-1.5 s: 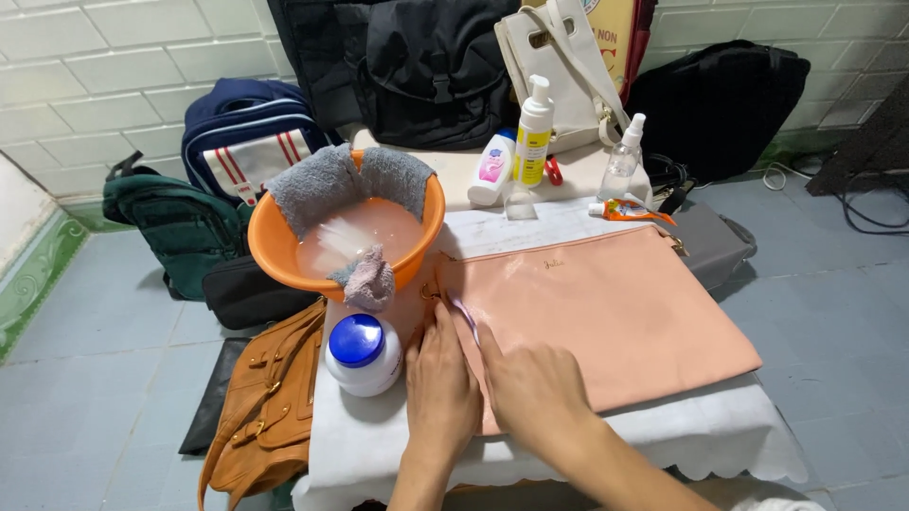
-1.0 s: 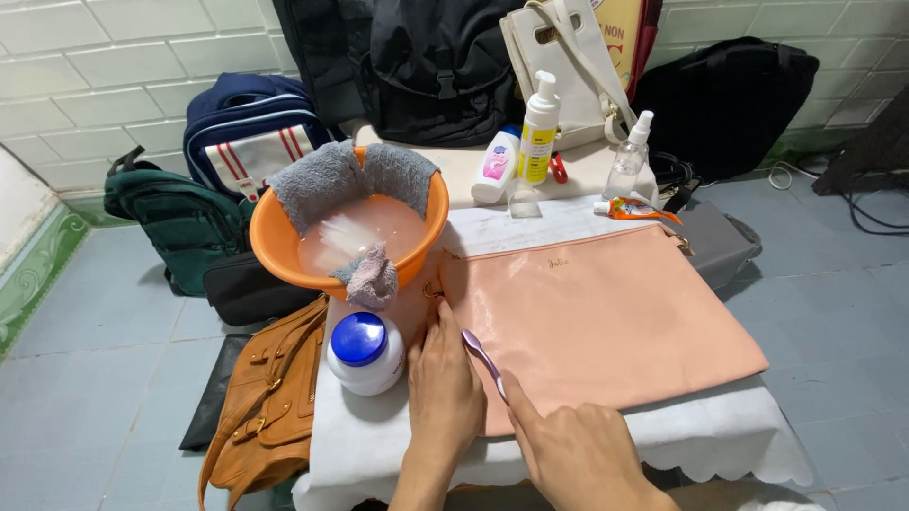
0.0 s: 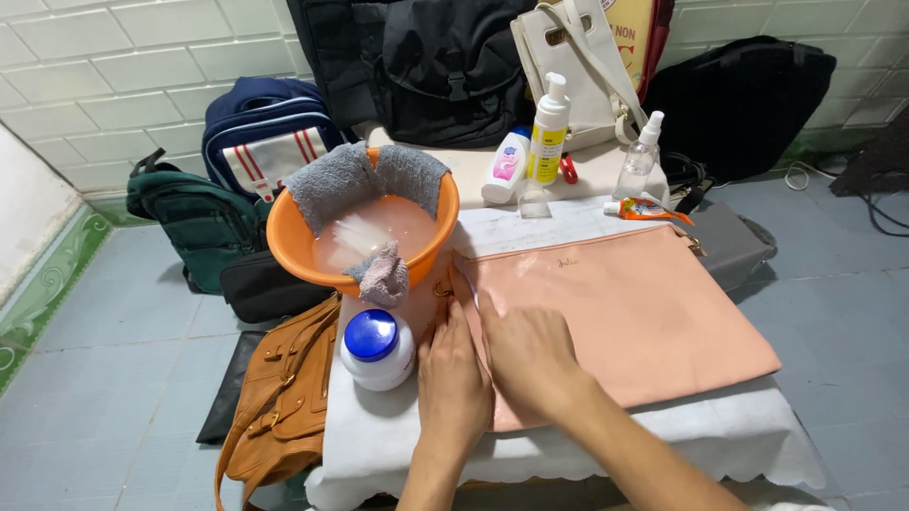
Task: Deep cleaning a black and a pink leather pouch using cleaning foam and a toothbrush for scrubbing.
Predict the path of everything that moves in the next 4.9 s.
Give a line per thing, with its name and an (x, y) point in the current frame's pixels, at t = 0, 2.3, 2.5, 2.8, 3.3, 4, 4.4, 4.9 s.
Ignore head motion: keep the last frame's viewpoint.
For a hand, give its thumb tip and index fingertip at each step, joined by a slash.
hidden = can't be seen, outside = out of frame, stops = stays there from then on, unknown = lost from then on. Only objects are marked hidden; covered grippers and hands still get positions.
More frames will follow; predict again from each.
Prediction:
purple and white toothbrush: (477, 301) (721, 434) (731, 434) (743, 434) (689, 413) (693, 388) (749, 393) (629, 427)
left hand: (474, 350)/(451, 306) (493, 338)/(457, 307) stops
right hand: (493, 331)/(492, 287) (719, 479)/outside unknown

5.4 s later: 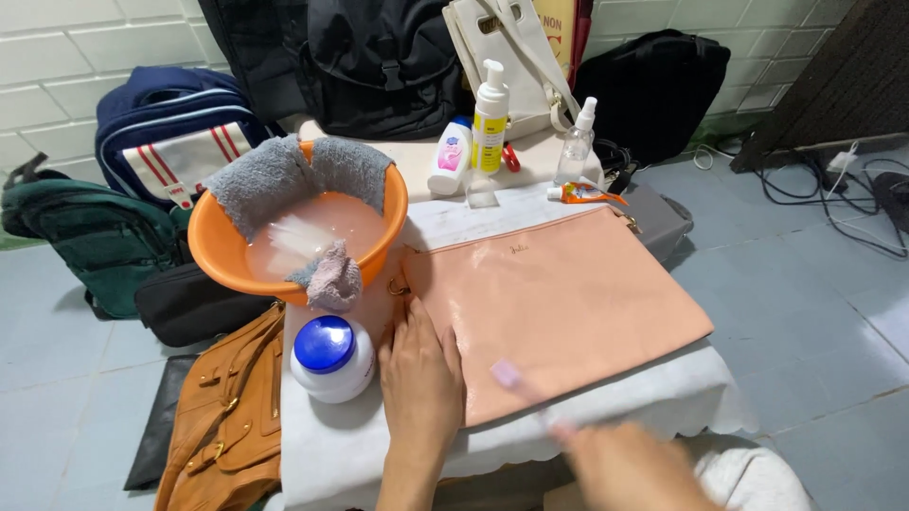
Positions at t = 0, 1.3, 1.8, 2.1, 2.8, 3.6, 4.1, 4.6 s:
purple and white toothbrush: (538, 406) (637, 287) (637, 256) (532, 353) (613, 248) (482, 328) (446, 285) (549, 256)
left hand: (447, 333)/(412, 305) (441, 340)/(416, 306) (433, 359)/(416, 306) (435, 355)/(415, 307) (435, 355)/(417, 306) (433, 348)/(414, 307) (440, 341)/(418, 305) (442, 342)/(422, 307)
right hand: (573, 423)/(595, 470) (652, 317)/(672, 344) (645, 284)/(668, 317) (568, 384)/(594, 392) (618, 268)/(646, 299) (513, 335)/(549, 361) (473, 303)/(494, 324) (567, 283)/(578, 299)

